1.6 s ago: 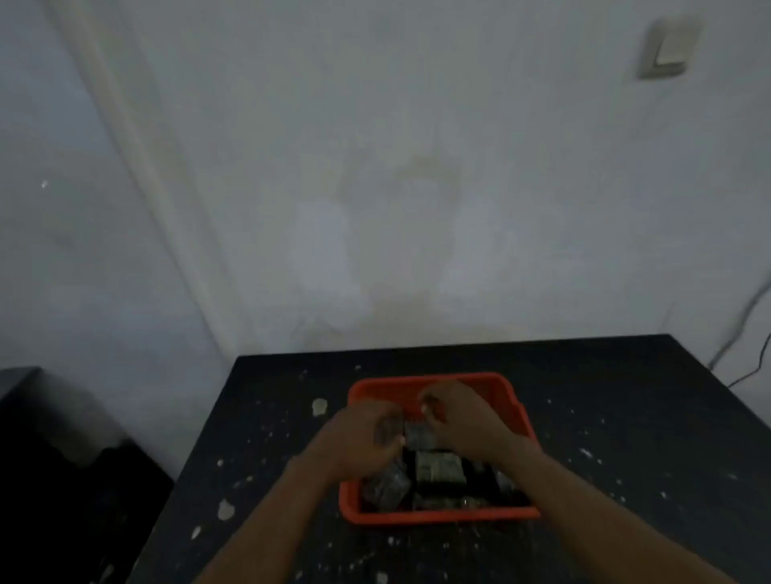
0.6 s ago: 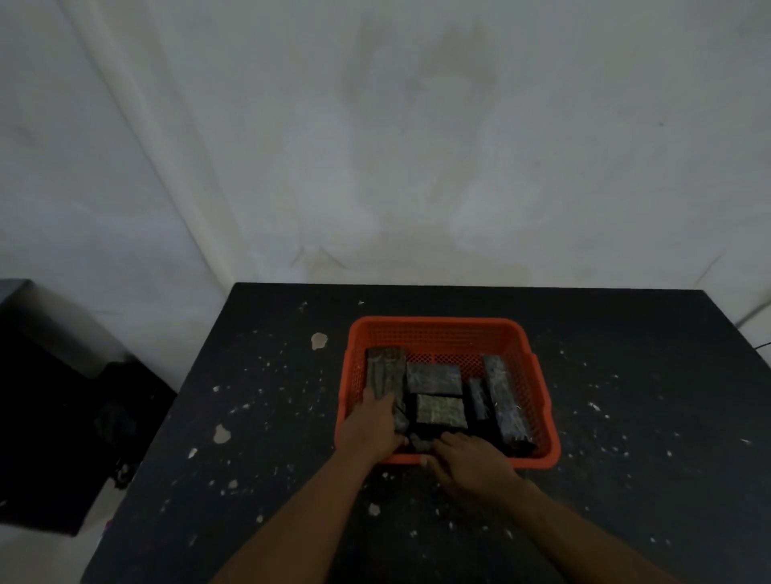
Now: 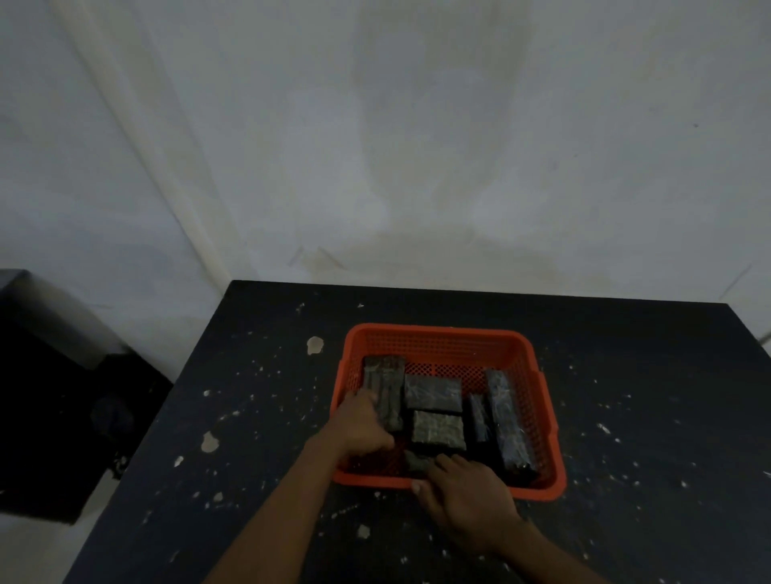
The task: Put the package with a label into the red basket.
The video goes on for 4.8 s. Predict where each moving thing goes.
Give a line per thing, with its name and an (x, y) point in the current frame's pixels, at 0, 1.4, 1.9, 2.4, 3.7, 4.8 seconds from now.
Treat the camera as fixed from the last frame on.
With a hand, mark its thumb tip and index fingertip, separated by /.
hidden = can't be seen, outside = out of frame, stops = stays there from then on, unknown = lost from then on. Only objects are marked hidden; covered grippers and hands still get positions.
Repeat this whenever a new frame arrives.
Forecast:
wide dark olive package with A label: (384, 388) (384, 388) (384, 388) (381, 396) (392, 377) (403, 366)
left hand: (387, 443)/(379, 401) (382, 429)/(384, 418) (354, 370)/(352, 364) (346, 365)/(355, 382) (342, 364)/(355, 387) (342, 363)/(354, 388)
right hand: (413, 483)/(421, 475) (413, 483)/(427, 485) (399, 413)/(404, 416) (386, 373)/(404, 374) (407, 372)/(403, 373) (420, 375)/(421, 366)

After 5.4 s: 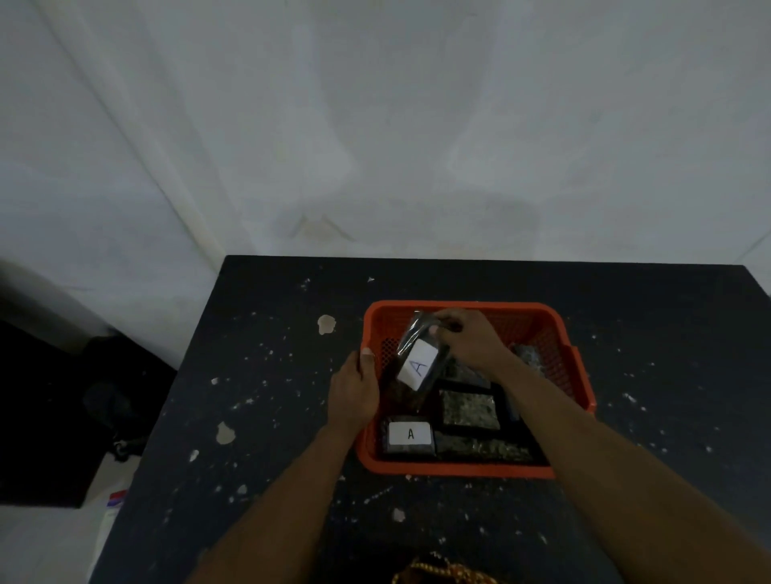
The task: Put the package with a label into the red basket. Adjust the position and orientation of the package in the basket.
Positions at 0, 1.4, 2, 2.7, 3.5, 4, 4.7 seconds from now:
wide dark olive package with A label: (417, 362) (404, 373) stops
gray package with large bold A label: (464, 373) (455, 360) (458, 362) (457, 330) (458, 343) (463, 353) (451, 362)
left hand: (366, 347)/(379, 370) (381, 347)/(373, 346) stops
right hand: (432, 328)/(429, 320) (433, 368)/(442, 340) (435, 386)/(437, 339) (478, 372)/(472, 309) (457, 349)/(483, 323) (458, 339)/(458, 320) (447, 348)/(435, 339)

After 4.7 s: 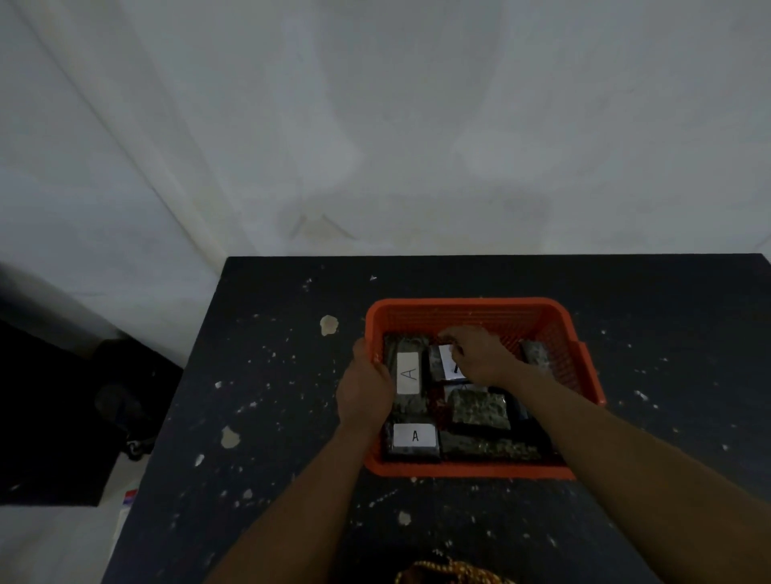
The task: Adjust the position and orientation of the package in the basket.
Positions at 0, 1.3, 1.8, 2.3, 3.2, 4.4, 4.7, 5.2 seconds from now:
mottled green package with A label: (479, 409) (452, 358) (463, 363) (474, 367) (468, 411) (488, 403) stops
long mottled green package with A label: (489, 448) (489, 448) (489, 448) (489, 448) (489, 448) (493, 447) (494, 440) (482, 409)
left hand: (376, 359)/(373, 344) (375, 361)/(373, 349) (375, 360)/(371, 346) (375, 360)/(375, 347) (375, 360)/(373, 343) (490, 436)/(484, 436) (490, 442)/(482, 432) (498, 438)/(478, 403)
right hand: (452, 348)/(439, 339) (468, 384)/(462, 334) (478, 351)/(480, 349) (481, 363)/(484, 338) (464, 402)/(449, 377) (531, 475)/(521, 460) stops

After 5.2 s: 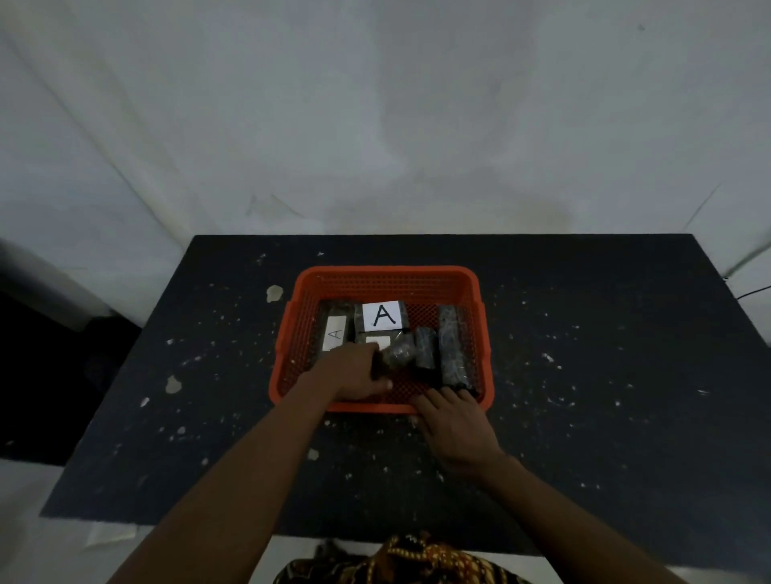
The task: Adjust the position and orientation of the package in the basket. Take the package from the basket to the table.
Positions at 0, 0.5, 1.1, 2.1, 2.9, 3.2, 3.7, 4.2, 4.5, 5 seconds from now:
long mottled green package with A label: (383, 359) (359, 337) (354, 339) (393, 394) (400, 395) (394, 392) stops
long gray plastic-wrapped package with A label: (452, 346) (452, 346) (452, 346) (452, 346) (452, 346) (450, 345) (453, 331) (462, 302) (495, 306) (550, 380)
left hand: (390, 382)/(383, 355) (374, 329)/(376, 331) (357, 344)/(343, 318) (384, 390)/(398, 377) (409, 382)/(410, 383) (410, 410)/(391, 417) (410, 412)/(392, 416) (410, 410)/(390, 417) (412, 410)/(396, 413) (434, 413)/(435, 398)
right hand: (412, 415)/(412, 407) (411, 415)/(411, 405) (411, 413)/(412, 404) (417, 416)/(417, 397) (414, 421)/(416, 404) (435, 374)/(454, 351) (443, 364)/(461, 343) (488, 341)/(472, 329) (519, 350)/(513, 342) (598, 411)/(600, 402)

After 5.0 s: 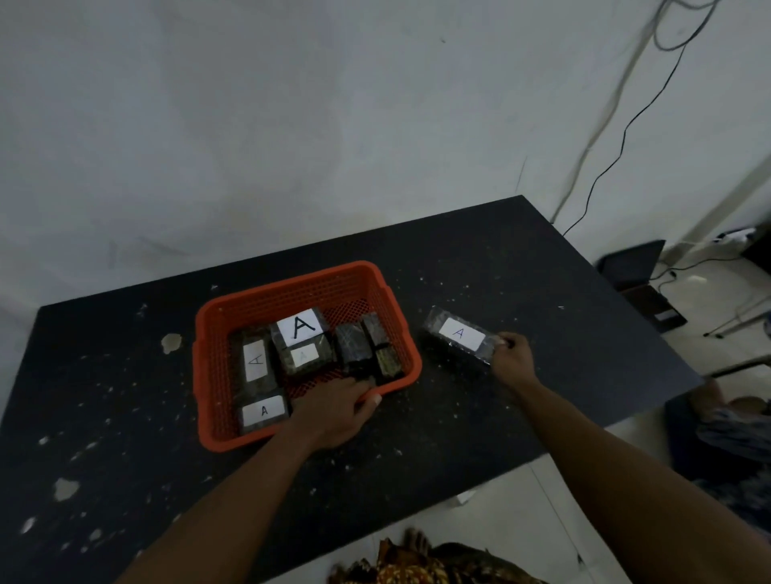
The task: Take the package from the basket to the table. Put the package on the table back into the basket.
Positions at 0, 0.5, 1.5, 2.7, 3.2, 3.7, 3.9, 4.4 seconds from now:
small black package with A label: (353, 344) (353, 344) (351, 342) (333, 306) (350, 302) (351, 347) (354, 355) (355, 352)
left hand: (377, 394)/(374, 383) (379, 394)/(374, 384) (366, 352)/(362, 306) (346, 297)/(335, 286) (352, 321)/(339, 288) (357, 330)/(359, 322) (360, 342)/(363, 322) (360, 349)/(361, 332)
right hand: (502, 345)/(501, 338) (488, 350)/(489, 344) (396, 330)/(396, 319) (393, 329)/(390, 325) (386, 328)/(388, 319) (394, 331)/(392, 320) stops

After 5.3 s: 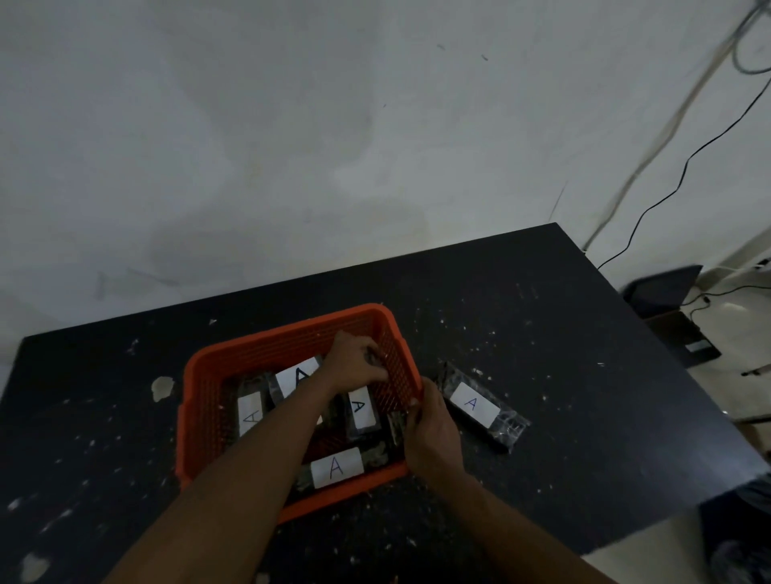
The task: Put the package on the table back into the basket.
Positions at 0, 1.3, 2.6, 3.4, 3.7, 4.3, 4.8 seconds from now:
small gray package with A label: (375, 360) (372, 360) (380, 381) stops
small olive package with A label: (396, 427) (396, 427) (401, 423) (389, 371) (388, 371) (401, 431) (402, 433)
left hand: (383, 378)/(379, 353) (363, 337)/(356, 330) (403, 423)/(407, 408) (376, 368)/(381, 377) (373, 367)/(381, 371) (397, 416)/(388, 407) (393, 423)/(385, 414)
right hand: (412, 398)/(408, 381) (409, 398)/(408, 382) (430, 404)/(416, 394) (425, 416)/(414, 418) stops

